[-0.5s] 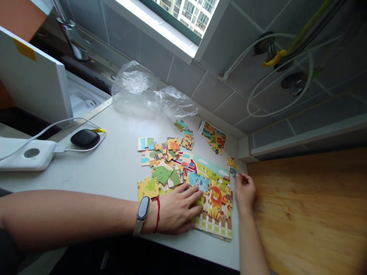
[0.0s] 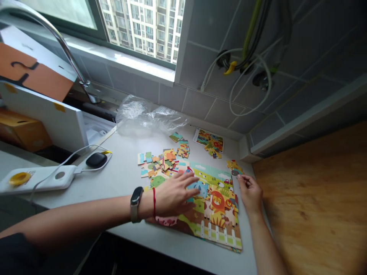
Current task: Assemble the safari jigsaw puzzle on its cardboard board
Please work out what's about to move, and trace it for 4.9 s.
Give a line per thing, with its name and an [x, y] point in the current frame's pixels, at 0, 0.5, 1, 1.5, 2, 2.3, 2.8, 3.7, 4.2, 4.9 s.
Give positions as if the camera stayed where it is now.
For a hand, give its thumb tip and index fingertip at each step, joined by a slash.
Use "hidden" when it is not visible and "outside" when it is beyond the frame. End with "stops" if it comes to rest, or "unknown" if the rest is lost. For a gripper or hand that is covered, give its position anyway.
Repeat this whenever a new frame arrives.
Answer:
yellow puzzle piece with colourful animal print: [183, 151] [185, 150] [185, 150] [192, 174] [194, 172] [193, 175] [190, 185] [188, 183] [189, 183] [220, 165]
cream and blue sky puzzle piece: hidden hidden hidden hidden hidden hidden hidden [178, 162] [184, 161] [189, 168]
left hand: [193, 202]/[198, 191] [181, 152]/[189, 148] [184, 155]/[192, 148] [193, 180]/[197, 175] [188, 179]/[193, 172] [186, 178]/[192, 168] [177, 166]/[187, 168] [177, 167]/[182, 158] [180, 167]/[182, 163] [186, 182]/[191, 172]
right hand: [238, 174]/[239, 176] [241, 176]/[238, 177] [241, 177]/[238, 179] [233, 178]/[230, 179] [197, 179]/[195, 167] [198, 179]/[196, 168] [196, 190]/[196, 175] [203, 181]/[203, 172] [193, 190]/[189, 177] [218, 169]/[223, 161]

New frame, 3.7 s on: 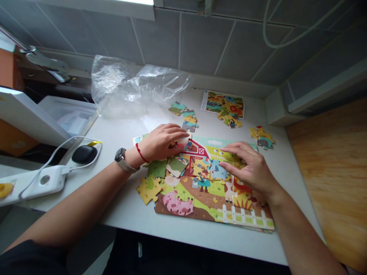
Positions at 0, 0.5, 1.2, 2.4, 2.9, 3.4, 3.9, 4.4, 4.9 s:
yellow puzzle piece with colourful animal print: [200, 167] [202, 168] [242, 138] stops
cream and blue sky puzzle piece: [185, 142] [191, 140] [200, 148] [197, 145] [195, 144] [194, 143] stops
left hand: [184, 149]/[189, 137] [187, 149]/[189, 143] [198, 167]/[202, 154] [196, 164]/[200, 160] [191, 156]/[195, 154] [189, 154]/[195, 153] [189, 153]/[194, 152] [191, 152]/[195, 151] [191, 151]/[196, 147]
right hand: [221, 162]/[219, 151] [208, 175]/[201, 161] [240, 143]/[247, 131] [213, 174]/[209, 164] [212, 175]/[210, 166] [212, 175]/[210, 166] [213, 175]/[211, 165] stops

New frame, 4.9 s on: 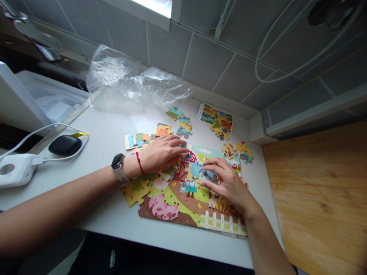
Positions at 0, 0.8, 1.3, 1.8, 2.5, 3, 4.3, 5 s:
yellow and teal puzzle section with grey animal: [245, 153] [245, 153] [245, 153] [245, 153] [244, 153] [243, 153] [217, 155] [233, 150]
bunch of orange and green puzzle pieces: [163, 131] [163, 131] [160, 140] [158, 135] [177, 127] stops
left hand: [183, 156]/[188, 153] [197, 220]/[193, 212] [196, 221]/[194, 216] unknown
right hand: [202, 181]/[202, 171] [194, 156]/[193, 155] [156, 158]/[148, 145] [133, 165]/[140, 158] [187, 140]/[186, 135] [249, 163]/[246, 150] [209, 162]/[211, 142] [228, 159]/[231, 143]

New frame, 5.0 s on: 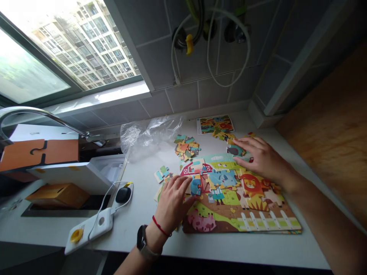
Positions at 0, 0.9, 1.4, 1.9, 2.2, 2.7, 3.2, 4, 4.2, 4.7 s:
yellow and teal puzzle section with grey animal: [235, 148] [267, 156] stops
blue elephant head puzzle piece: [195, 186] [200, 187] [198, 189] [213, 169] stops
left hand: [194, 196]/[192, 180] [191, 189]/[196, 184] [192, 194]/[192, 183] [209, 173]/[208, 161] [208, 172]/[207, 158] [205, 174]/[205, 164] [205, 174]/[203, 164] [205, 173]/[206, 166] stops
right hand: [236, 157]/[232, 143] [206, 196]/[200, 180] [216, 176]/[207, 177] [222, 165]/[214, 157] [221, 168]/[213, 166] [218, 171]/[213, 167] [218, 176]/[210, 170] [216, 181]/[207, 170] [216, 181]/[207, 171] [230, 161]/[222, 155]

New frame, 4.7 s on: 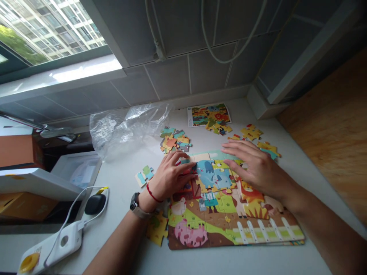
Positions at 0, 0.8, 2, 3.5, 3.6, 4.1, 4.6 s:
lion puzzle section: [252, 196] [252, 196] [252, 196] [252, 196] [252, 196] [258, 191] [254, 200]
left hand: [196, 174]/[197, 165] [197, 175]/[195, 164] [210, 189]/[213, 184] [206, 186]/[213, 184] [208, 187]/[215, 185] [250, 212]/[261, 194] [253, 222]/[257, 207]
right hand: [226, 161]/[217, 152] [239, 180]/[233, 165] [247, 158]/[238, 152] [260, 152]/[259, 139] [261, 151]/[260, 140] [258, 149]/[258, 139] [257, 148]/[258, 138]

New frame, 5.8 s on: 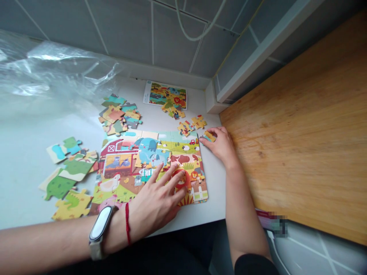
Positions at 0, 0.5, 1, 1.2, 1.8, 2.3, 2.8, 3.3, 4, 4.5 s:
yellow and teal puzzle section with grey animal: [209, 137] [210, 135] [198, 139] [197, 142] [153, 163] [35, 239] [64, 223] [42, 225] [42, 225] [68, 215]
grey and teal puzzle piece: [134, 118] [134, 118] [134, 118] [134, 118] [134, 118] [134, 118] [134, 118] [136, 117] [131, 127] [119, 194]
left hand: [180, 208]/[185, 190] [183, 205]/[184, 190] [182, 206]/[187, 188] [185, 210]/[187, 186] [140, 261]/[145, 245] [93, 235]/[106, 229] [95, 225]/[102, 208] [81, 227]/[94, 217] [74, 218]/[86, 206] [82, 211]/[91, 201]
right hand: [200, 139]/[206, 132] [211, 126]/[213, 125] [204, 128]/[203, 128] [199, 131]/[202, 132] [168, 151]/[172, 148] [136, 156]/[135, 156] [140, 127]/[142, 117] [137, 122]/[142, 111] [130, 140]/[137, 124] [115, 206]/[110, 179]

